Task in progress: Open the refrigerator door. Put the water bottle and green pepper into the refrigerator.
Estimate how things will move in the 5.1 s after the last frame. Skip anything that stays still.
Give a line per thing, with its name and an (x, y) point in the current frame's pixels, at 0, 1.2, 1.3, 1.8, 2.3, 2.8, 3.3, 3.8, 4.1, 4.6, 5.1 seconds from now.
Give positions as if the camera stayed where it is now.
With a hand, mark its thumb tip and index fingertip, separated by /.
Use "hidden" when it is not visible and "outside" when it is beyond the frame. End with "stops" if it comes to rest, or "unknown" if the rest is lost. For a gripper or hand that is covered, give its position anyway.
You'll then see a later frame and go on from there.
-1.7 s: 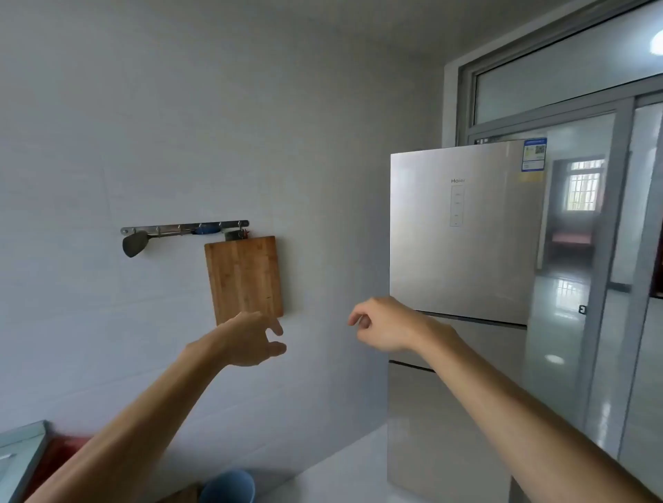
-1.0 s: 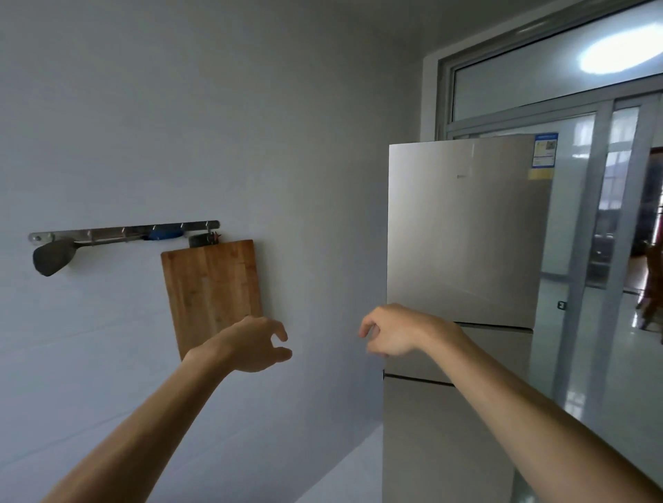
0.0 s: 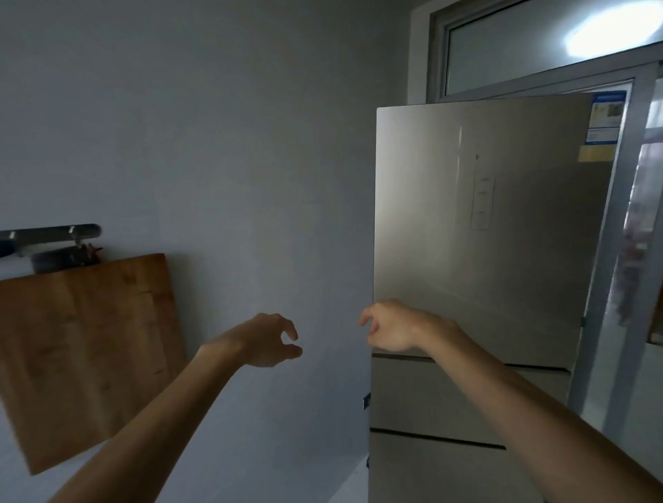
upper refrigerator door: (487, 230) (463, 219) (460, 220) (468, 227) (610, 266) outside outside outside stops
left hand: (303, 348)/(298, 336) (381, 284)/(375, 271) (380, 284)/(375, 272) (402, 321)/(394, 308) (483, 379)/(491, 378) outside outside outside unknown
right hand: (370, 336)/(360, 321) (367, 246)/(407, 217) (367, 247)/(407, 215) (387, 266)/(431, 226) (596, 319)/(632, 310) outside outside unknown

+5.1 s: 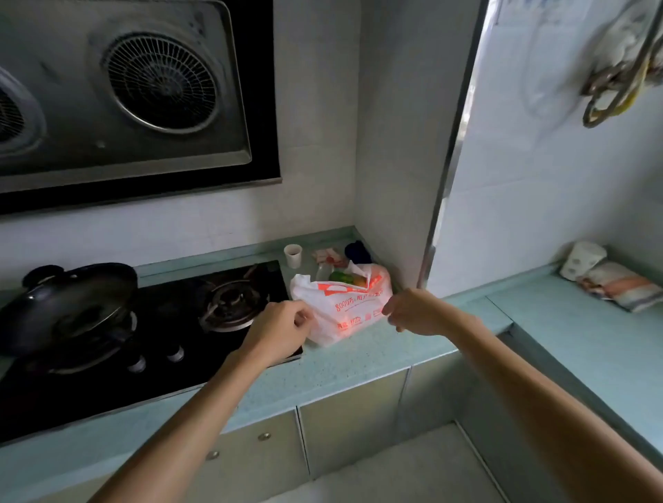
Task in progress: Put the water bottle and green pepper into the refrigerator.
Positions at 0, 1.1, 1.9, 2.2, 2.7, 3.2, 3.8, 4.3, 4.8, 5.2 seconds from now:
clear water bottle with red cap: (324, 272) (325, 251) (325, 253) (328, 224) (321, 231) (283, 284) hidden hidden hidden hidden
green bell pepper: (345, 278) (336, 260) (350, 248) (357, 230) (371, 228) (376, 266) outside hidden hidden hidden
left hand: (306, 321)/(313, 320) (324, 273)/(324, 270) (330, 279)/(322, 266) (335, 250)/(323, 232) (327, 234)/(331, 240) (290, 270)/(303, 289) unknown
right hand: (389, 318)/(380, 313) (339, 283)/(334, 269) (347, 274)/(348, 256) (349, 246)/(357, 241) (369, 238)/(371, 228) (371, 254)/(357, 253) outside unknown

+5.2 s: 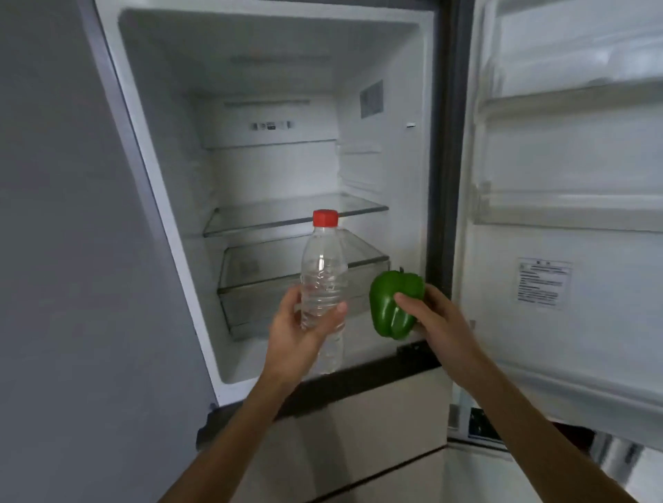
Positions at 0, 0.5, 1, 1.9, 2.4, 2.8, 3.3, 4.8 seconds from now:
clear water bottle with red cap: (324, 290) (253, 177) (231, 170) stops
green bell pepper: (396, 303) (306, 208) (278, 188) (319, 205) (350, 297) (353, 303) (356, 332) (256, 318)
clear refrigerator drawer: (290, 301) (290, 301) (290, 301) (290, 301) (290, 301) (310, 301) (315, 315) (316, 321)
left hand: (343, 312)/(324, 288) (275, 180)/(264, 180) (249, 174)/(240, 173) (248, 200)/(248, 189) (290, 304)/(284, 316) (287, 316)/(292, 325) (301, 306)/(300, 303) (246, 330)/(240, 331)
right hand: (399, 301)/(399, 282) (311, 194)/(313, 189) (269, 186)/(281, 173) (324, 190)/(314, 193) (359, 280)/(338, 291) (359, 284)/(343, 295) (356, 303)/(350, 319) (319, 311)/(302, 279)

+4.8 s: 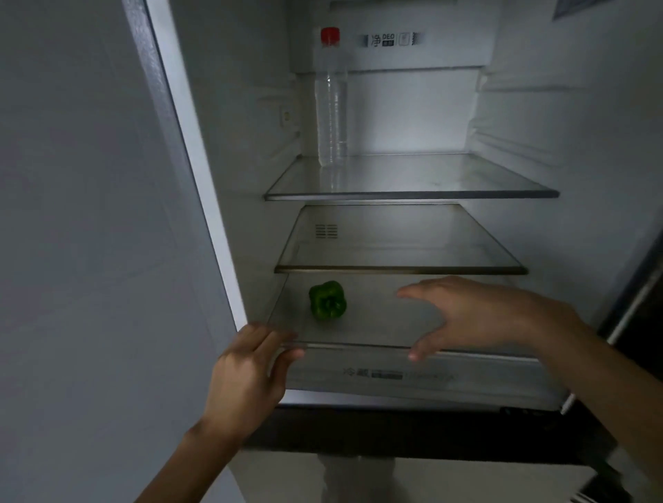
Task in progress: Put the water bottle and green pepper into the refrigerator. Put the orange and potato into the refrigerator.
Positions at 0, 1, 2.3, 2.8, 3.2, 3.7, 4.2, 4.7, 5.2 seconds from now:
clear refrigerator drawer: (399, 358) (414, 370) stops
left hand: (297, 348)/(292, 341) (385, 456)/(393, 441) unknown
right hand: (407, 358)/(391, 289) outside unknown

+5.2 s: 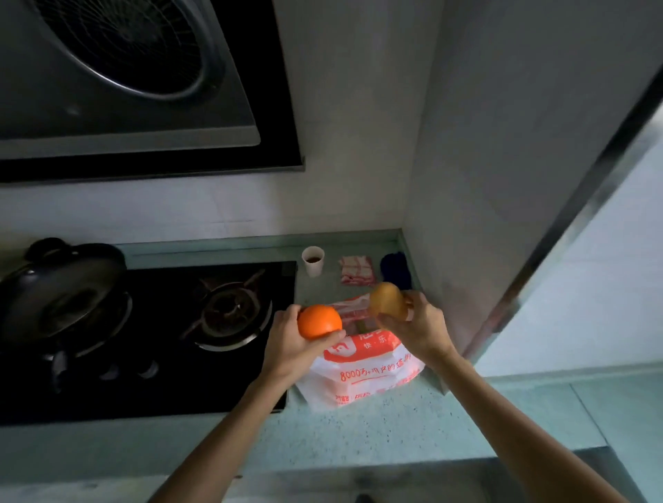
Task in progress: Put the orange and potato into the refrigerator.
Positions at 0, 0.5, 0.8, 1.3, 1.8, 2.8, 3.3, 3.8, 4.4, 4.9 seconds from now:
orange: (319, 323) (286, 466) outside hidden hidden hidden hidden hidden hidden hidden
potato: (387, 304) (415, 434) outside hidden hidden hidden hidden hidden hidden hidden
left hand: (347, 336)/(313, 313) (287, 486)/(281, 419) outside unknown
right hand: (378, 315)/(397, 295) (384, 489)/(410, 406) outside unknown

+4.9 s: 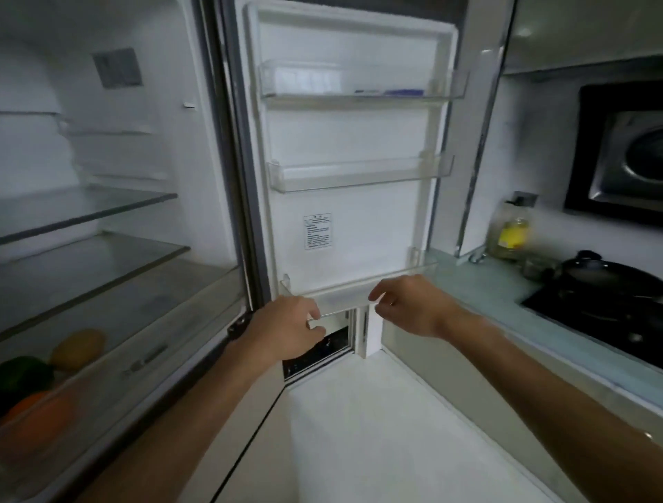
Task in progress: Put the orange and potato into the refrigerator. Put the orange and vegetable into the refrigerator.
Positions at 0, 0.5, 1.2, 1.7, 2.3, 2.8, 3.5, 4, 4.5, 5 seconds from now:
left hand: (326, 327)/(321, 315) (624, 357)/(611, 341) outside outside outside outside outside outside outside outside
right hand: (380, 305)/(369, 299) outside outside outside outside outside outside outside outside outside

